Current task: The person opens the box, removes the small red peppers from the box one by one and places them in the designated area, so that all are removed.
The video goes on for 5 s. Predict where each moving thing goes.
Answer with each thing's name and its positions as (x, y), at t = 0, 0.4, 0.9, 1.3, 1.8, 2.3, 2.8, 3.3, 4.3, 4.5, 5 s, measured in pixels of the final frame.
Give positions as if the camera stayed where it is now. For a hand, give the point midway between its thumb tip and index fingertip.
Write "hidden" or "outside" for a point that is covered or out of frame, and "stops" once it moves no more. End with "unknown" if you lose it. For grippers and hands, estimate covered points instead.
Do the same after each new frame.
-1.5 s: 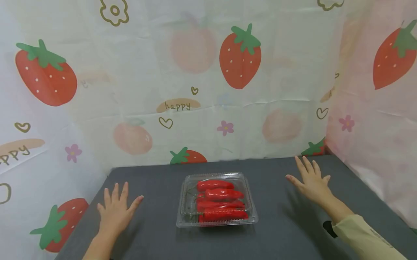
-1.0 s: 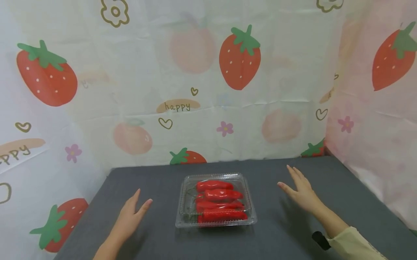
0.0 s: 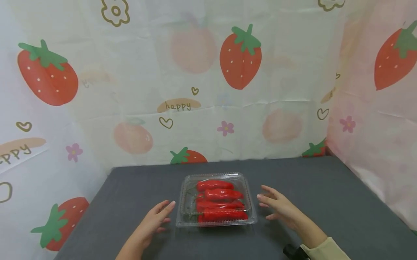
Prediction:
left hand: (172, 197) (181, 197) (182, 201) (183, 203) (184, 203) (184, 204) (186, 205) (184, 204) (184, 215) stops
right hand: (253, 186) (246, 195) (245, 195) (245, 199) (244, 203) (245, 210) (246, 214) stops

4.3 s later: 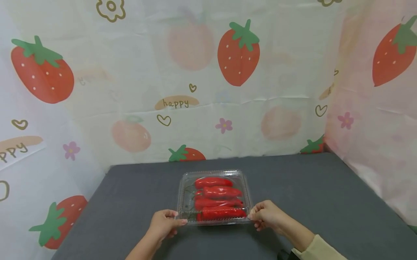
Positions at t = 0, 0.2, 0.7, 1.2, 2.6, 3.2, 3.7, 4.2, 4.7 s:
left hand: (182, 213) (183, 215) (183, 215) (178, 206) (179, 201) stops
right hand: (244, 212) (244, 212) (243, 211) (243, 206) (244, 190) (244, 181) (242, 173) (241, 165) (240, 159)

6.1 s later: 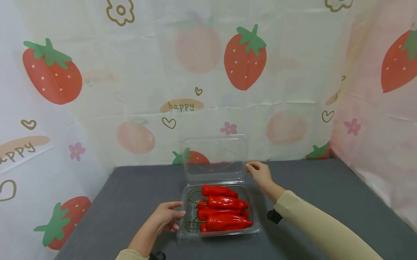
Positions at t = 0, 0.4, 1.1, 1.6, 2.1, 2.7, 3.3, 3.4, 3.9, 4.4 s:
right hand: (241, 163) (241, 165) (241, 167) (241, 169) (241, 171) stops

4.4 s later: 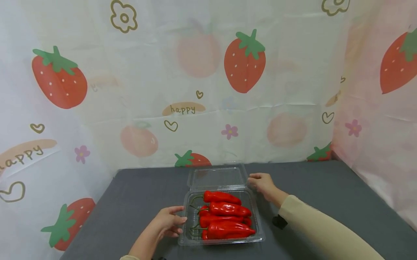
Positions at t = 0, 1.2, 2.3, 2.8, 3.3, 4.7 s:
small red pepper: (222, 198) (222, 198) (220, 196) (219, 196) (221, 195) (246, 182)
right hand: (244, 175) (228, 182) (219, 192) (218, 192) (221, 189) (242, 176)

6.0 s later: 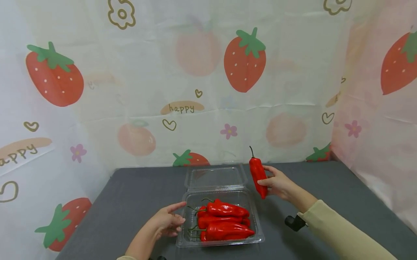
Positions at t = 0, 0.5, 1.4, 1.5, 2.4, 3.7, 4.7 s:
small red pepper: (259, 178) (261, 179) (265, 180) (265, 180) (264, 185) stops
right hand: (253, 171) (256, 173) (259, 173) (260, 174) (259, 178) (265, 179) (258, 177)

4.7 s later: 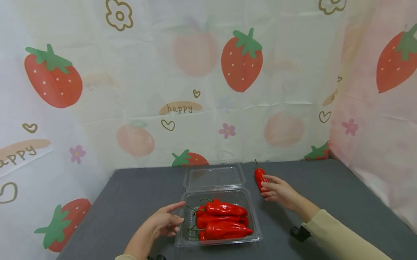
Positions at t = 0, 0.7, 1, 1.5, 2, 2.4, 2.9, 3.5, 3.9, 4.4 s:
small red pepper: (225, 209) (225, 209) (225, 209) (225, 209) (225, 209) (225, 209) (225, 209) (227, 203) (229, 198) (235, 193)
right hand: (257, 176) (246, 176) (243, 177) (232, 185) (223, 191) (220, 196) (220, 200) (222, 193) (224, 188) (231, 183)

